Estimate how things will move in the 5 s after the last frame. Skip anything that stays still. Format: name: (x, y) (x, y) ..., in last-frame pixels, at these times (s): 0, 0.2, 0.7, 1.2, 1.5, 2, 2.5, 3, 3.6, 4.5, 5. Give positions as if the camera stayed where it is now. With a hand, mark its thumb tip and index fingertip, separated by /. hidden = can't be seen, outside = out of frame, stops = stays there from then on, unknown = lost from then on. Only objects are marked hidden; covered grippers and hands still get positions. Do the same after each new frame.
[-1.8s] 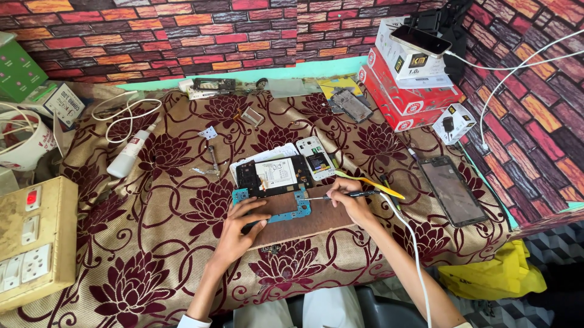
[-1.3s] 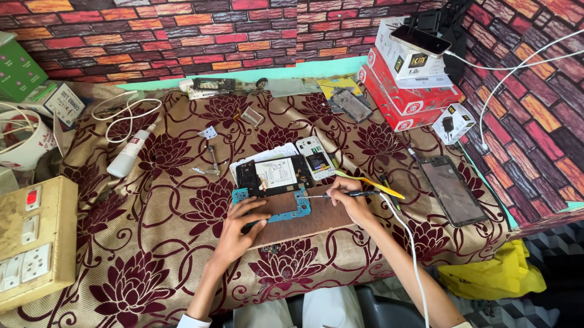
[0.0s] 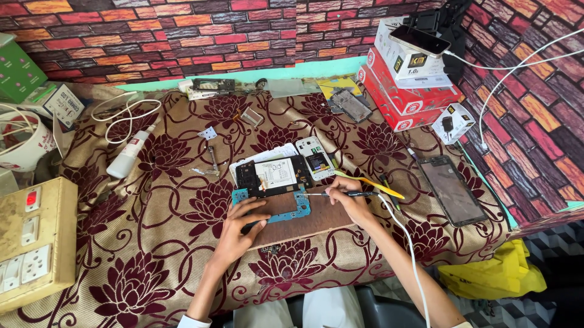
black soldering iron with white cord: (349, 193) (349, 192) (349, 193) (349, 194) (349, 195) (349, 194) (348, 195) (349, 194) (348, 195) (343, 227) (342, 227)
left hand: (265, 226)/(270, 218) (265, 226)/(270, 219) (265, 225)/(270, 218) (265, 226)/(269, 219) (265, 226)/(269, 219) (264, 226)/(269, 218) (264, 226)/(268, 219) (264, 226)/(269, 219) (265, 226)/(270, 217) (266, 226)/(269, 217) (261, 216)/(249, 189)
right hand: (328, 193)/(330, 197) (328, 192)/(331, 197) (328, 192)/(330, 196) (328, 192)/(331, 197) (327, 193)/(329, 197) (327, 193)/(329, 197) (327, 194)/(329, 199) (327, 193)/(329, 198) (325, 192)/(328, 198) (326, 215)/(325, 213) (326, 216)/(326, 215)

